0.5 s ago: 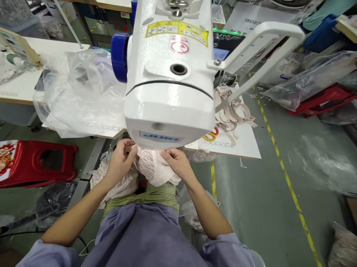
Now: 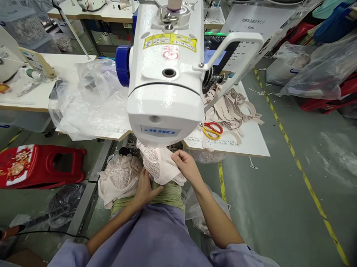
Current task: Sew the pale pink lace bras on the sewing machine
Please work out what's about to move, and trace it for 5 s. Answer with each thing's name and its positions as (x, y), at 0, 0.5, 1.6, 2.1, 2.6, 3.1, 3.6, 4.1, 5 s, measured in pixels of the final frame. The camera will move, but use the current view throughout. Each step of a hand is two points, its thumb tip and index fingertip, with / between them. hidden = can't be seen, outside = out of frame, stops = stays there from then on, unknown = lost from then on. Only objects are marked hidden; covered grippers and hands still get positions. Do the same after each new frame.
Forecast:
pale pink lace bra: (161, 165) (175, 169) (174, 164) (174, 164) (174, 164) hidden hidden hidden hidden
pale pink lace bra: (119, 178) (119, 178) hidden hidden (171, 195) (156, 174) (157, 166) (154, 167) (146, 179)
left hand: (160, 185)/(151, 167) (142, 175)/(147, 162) unknown
right hand: (172, 154)/(175, 162) (203, 167)/(203, 170) unknown

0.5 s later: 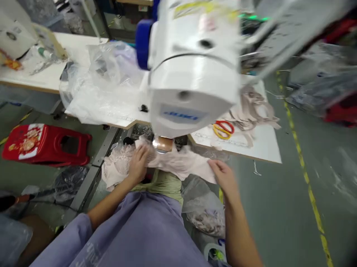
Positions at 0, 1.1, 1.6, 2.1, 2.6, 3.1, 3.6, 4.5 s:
pale pink lace bra: (119, 165) hidden hidden (176, 184) (164, 161) (166, 154) (162, 155) (161, 161)

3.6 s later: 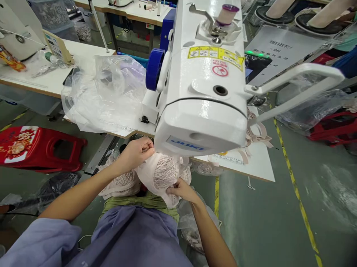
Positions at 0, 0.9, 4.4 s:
pale pink lace bra: (162, 174) (165, 185) (161, 177)
left hand: (152, 150)/(148, 152) (184, 256)/(196, 226) (155, 155)/(152, 155)

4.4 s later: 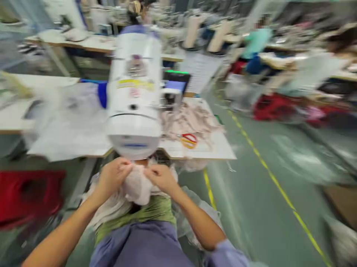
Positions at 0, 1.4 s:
left hand: (128, 166)/(126, 167) (132, 193)/(124, 174)
right hand: (141, 172)/(151, 180) (150, 166)/(159, 175)

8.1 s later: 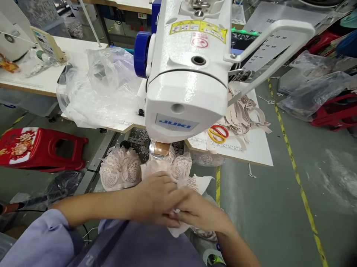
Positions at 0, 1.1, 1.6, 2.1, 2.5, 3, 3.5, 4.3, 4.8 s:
pale pink lace bra: (174, 182) (161, 157) (163, 159) (162, 159) (171, 161) (166, 186) (160, 161) stops
left hand: (182, 220)/(184, 195) (148, 137)/(144, 138) unknown
right hand: (172, 207)/(172, 213) (165, 147)/(164, 143) (167, 147)/(168, 139) (179, 157)/(175, 154) (196, 156)/(196, 155) (162, 170)/(162, 177) (164, 147)/(163, 146) (173, 152)/(178, 161) (177, 160)/(175, 163)

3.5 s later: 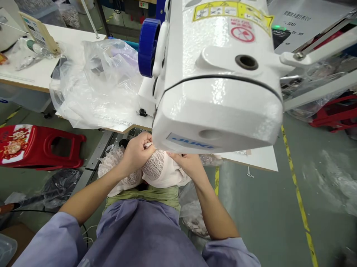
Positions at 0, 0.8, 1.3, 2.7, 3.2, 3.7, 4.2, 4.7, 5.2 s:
pale pink lace bra: (164, 169) (164, 167) (165, 167) (190, 174) (190, 174) (190, 174) hidden hidden hidden
pale pink lace bra: (122, 177) (122, 177) (122, 177) hidden hidden (193, 224) (168, 182) (167, 173) (164, 173)
left hand: (152, 146)/(150, 148) (144, 172)/(140, 157) (149, 176)/(150, 164) unknown
right hand: (168, 153)/(166, 150) (177, 158)/(182, 167) (181, 166)/(178, 169) unknown

